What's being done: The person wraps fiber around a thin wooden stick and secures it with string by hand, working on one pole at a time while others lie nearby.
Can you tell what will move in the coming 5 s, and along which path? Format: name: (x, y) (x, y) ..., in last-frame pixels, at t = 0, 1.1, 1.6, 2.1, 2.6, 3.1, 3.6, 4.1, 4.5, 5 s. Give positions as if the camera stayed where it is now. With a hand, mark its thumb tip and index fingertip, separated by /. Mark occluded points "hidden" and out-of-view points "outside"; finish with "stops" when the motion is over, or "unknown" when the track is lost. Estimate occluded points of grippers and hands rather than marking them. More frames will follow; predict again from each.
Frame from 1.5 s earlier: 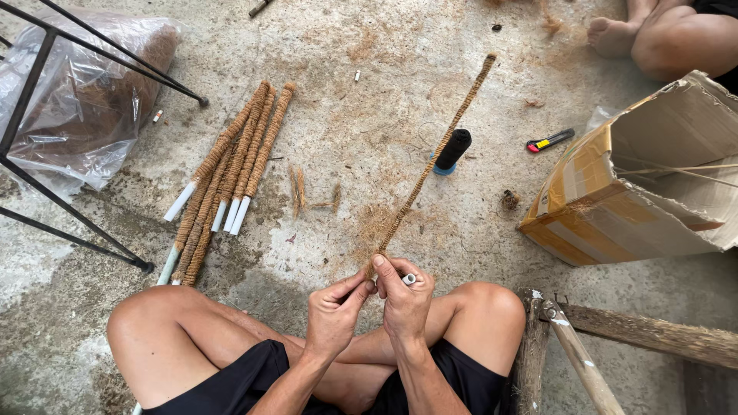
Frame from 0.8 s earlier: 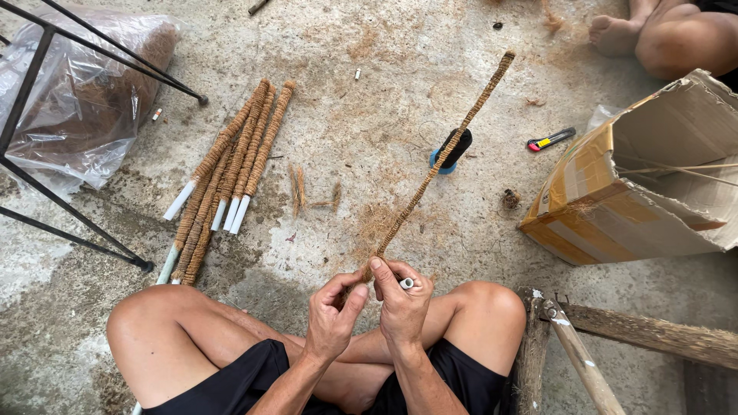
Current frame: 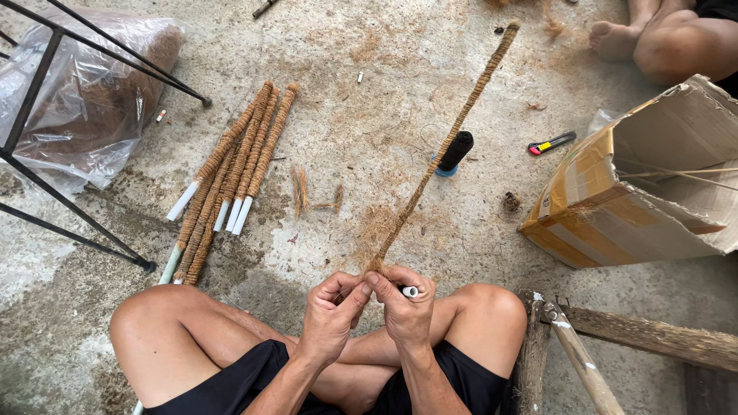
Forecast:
thin wooden stick wrapped in coconut fiber: (427, 178) (404, 180) (387, 178) (369, 175) (357, 187) (350, 189) (348, 190) (345, 191) (351, 195) (390, 203)
small white tube spool of black string: (408, 293) (402, 284) (394, 290) (383, 303) (389, 291) (389, 296) (387, 294) (379, 297) (378, 297) (398, 307)
left hand: (364, 288)/(370, 290) (353, 289)/(348, 270) (349, 268)/(354, 250) (352, 269)/(366, 255) (343, 265)/(362, 255) (338, 270)/(348, 267) (337, 270)/(349, 274) (337, 270)/(340, 273) (340, 269)/(349, 271) (356, 274)/(366, 275)
right hand: (371, 278)/(373, 273) (368, 272)/(370, 265) (360, 276)/(359, 271) (355, 280)/(356, 270) (364, 288)/(353, 272) (361, 297)/(353, 273) (356, 293)/(351, 273) (341, 302)/(349, 272) (348, 292)/(348, 268) (373, 287)/(372, 271)

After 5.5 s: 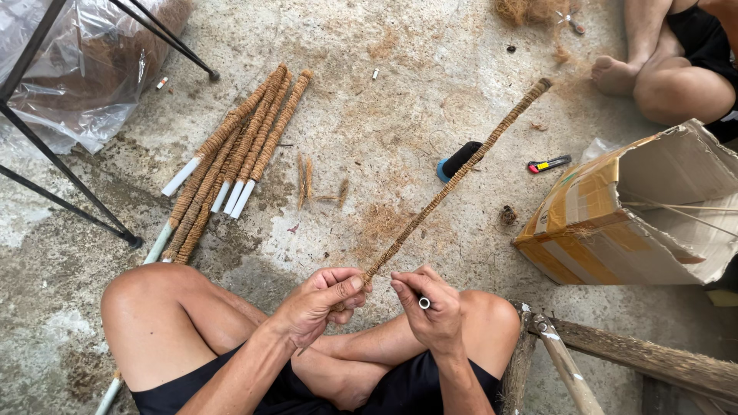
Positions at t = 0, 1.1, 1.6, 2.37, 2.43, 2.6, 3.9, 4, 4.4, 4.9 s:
thin wooden stick wrapped in coconut fiber: (422, 216) (413, 257) (401, 272) (377, 342) (391, 322) (417, 273) (397, 343) (387, 357) (437, 277) (417, 253)
small white tube spool of black string: (423, 303) (399, 346) (384, 362) (396, 296) (399, 296) (406, 299) (422, 300) (414, 307) (419, 322) (408, 351)
left hand: (358, 279)/(365, 291) (379, 276)/(377, 266) (366, 288)/(364, 281) (337, 327)/(347, 324) (341, 314)/(353, 310) (355, 284)/(366, 281) (359, 343)/(363, 328) (368, 349)/(372, 338) (367, 294)/(380, 286) (364, 281)/(368, 275)
right hand: (393, 283)/(394, 273) (378, 326)/(398, 339) (377, 333)/(386, 344) (369, 310)/(395, 312) (373, 305)/(395, 309) (383, 292)/(397, 307) (386, 316)/(421, 307) (385, 327)/(419, 319) (392, 317)/(406, 331) (382, 339)/(398, 357)

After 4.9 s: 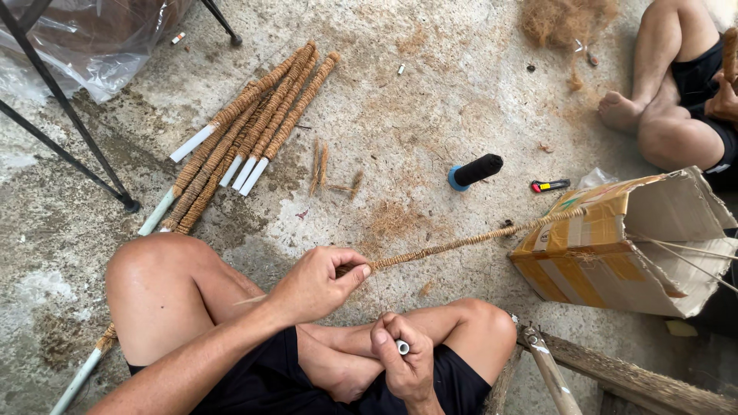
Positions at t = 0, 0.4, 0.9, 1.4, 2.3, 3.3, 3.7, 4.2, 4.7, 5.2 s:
thin wooden stick wrapped in coconut fiber: (422, 252) (397, 257) (391, 310) (429, 260) (393, 286) (394, 254) (385, 318) (424, 242) (426, 219) (427, 227)
small white tube spool of black string: (401, 347) (386, 360) (423, 316) (413, 299) (415, 339) (376, 350) (415, 289) (410, 294) (417, 306) (410, 310)
left hand: (367, 274)/(368, 269) (358, 270)/(360, 265) (363, 309)/(361, 303) (372, 273)/(378, 270) (367, 277)/(364, 273) (362, 262)/(357, 262) (356, 306)/(351, 303) (360, 262)/(358, 267) (367, 270)/(366, 256) (369, 265)/(366, 266)
right hand: (377, 333)/(391, 351) (362, 330)/(383, 352) (396, 295)/(422, 306) (388, 293)/(403, 308) (394, 307)/(417, 325) (358, 329)/(373, 348) (388, 285)/(413, 287) (390, 286)/(403, 305) (394, 294)/(407, 312) (388, 299)/(400, 317)

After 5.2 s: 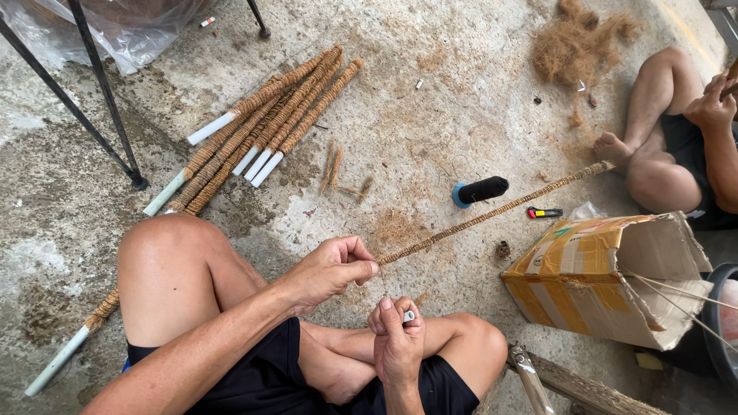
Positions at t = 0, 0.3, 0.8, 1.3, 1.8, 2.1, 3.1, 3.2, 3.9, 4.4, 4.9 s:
thin wooden stick wrapped in coconut fiber: (436, 237) (430, 241) (392, 293) (431, 272) (464, 252) (470, 253) (462, 250) (464, 250) (451, 252) (447, 257) (432, 249)
small white tube spool of black string: (408, 316) (398, 329) (391, 336) (414, 286) (445, 333) (441, 304) (439, 294) (436, 296) (430, 295) (426, 298) (424, 302)
left hand: (376, 268)/(371, 269) (376, 263)/(374, 267) (373, 292)/(363, 295) (366, 272)/(359, 278) (402, 277)/(395, 282) (399, 283)/(392, 289) (392, 315)/(400, 285) (387, 312)/(390, 283) (383, 298)/(379, 279) (382, 298)/(384, 270) (375, 288)/(378, 279)
right hand: (387, 303)/(397, 322) (372, 309)/(388, 332) (384, 321)/(396, 323) (384, 282)/(401, 298) (411, 302)/(429, 326) (415, 287)/(416, 264) (415, 280)/(407, 272) (413, 281)/(406, 273) (408, 279)/(402, 273) (405, 281)/(397, 277) (406, 286)/(401, 274)

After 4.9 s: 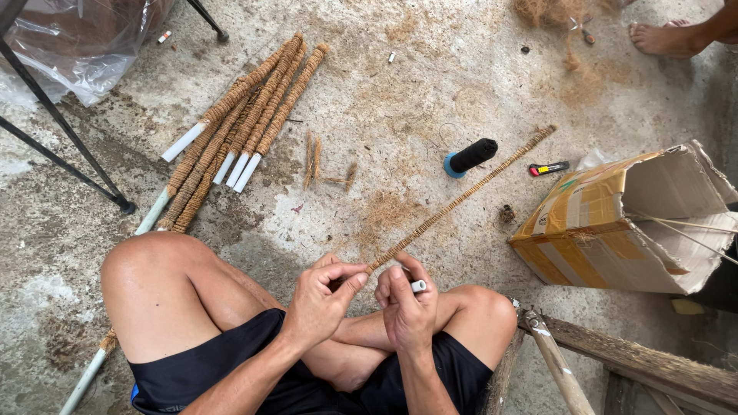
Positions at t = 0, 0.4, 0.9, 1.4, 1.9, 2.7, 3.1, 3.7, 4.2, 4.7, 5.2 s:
thin wooden stick wrapped in coconut fiber: (419, 232) (420, 227) (428, 225) (372, 312) (408, 211) (387, 299) (405, 221) (377, 305) (411, 241) (398, 219) (387, 209)
small white tube spool of black string: (417, 286) (403, 330) (401, 346) (423, 259) (391, 289) (401, 261) (380, 298) (398, 275) (384, 284) (380, 299) (389, 315)
left hand: (365, 279)/(369, 270) (364, 266)/(369, 256) (375, 250)/(377, 243) (341, 290)/(342, 291) (354, 239)/(355, 235) (342, 284)/(347, 280) (354, 241)/(355, 239) (348, 288)/(346, 289) (348, 254)/(351, 252) (348, 240)/(348, 238) (342, 233)/(341, 232)
right hand: (397, 273)/(391, 261) (382, 307)/(390, 325) (376, 322)/(398, 338) (387, 260)/(419, 263) (371, 279)/(382, 299) (373, 265)/(397, 273) (363, 292)/(370, 305) (375, 278)/(397, 280) (367, 276)/(376, 291) (387, 298)/(377, 300) (370, 307)/(385, 311)

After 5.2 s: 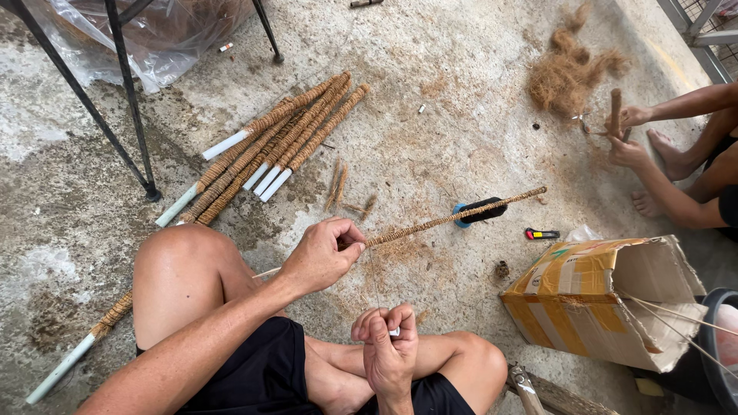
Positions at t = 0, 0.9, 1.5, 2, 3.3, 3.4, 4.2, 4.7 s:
thin wooden stick wrapped in coconut fiber: (406, 232) (393, 227) (384, 313) (420, 276) (404, 281) (406, 263) (366, 322) (401, 257)
small white tube spool of black string: (393, 332) (383, 360) (427, 323) (392, 307) (382, 319) (375, 330) (394, 280) (365, 326)
left hand: (361, 247)/(359, 246) (353, 240)/(353, 242) (351, 291)/(346, 292) (359, 272)/(359, 272) (351, 279)/(354, 276) (350, 268)/(351, 267) (323, 293)/(325, 292) (347, 262)/(336, 261)
right hand: (377, 321)/(390, 327) (358, 336)/(376, 341) (411, 287)/(409, 280) (372, 296)/(366, 297) (361, 305)/(351, 306) (352, 313)/(343, 311) (367, 269)/(369, 259) (342, 303)/(339, 296)

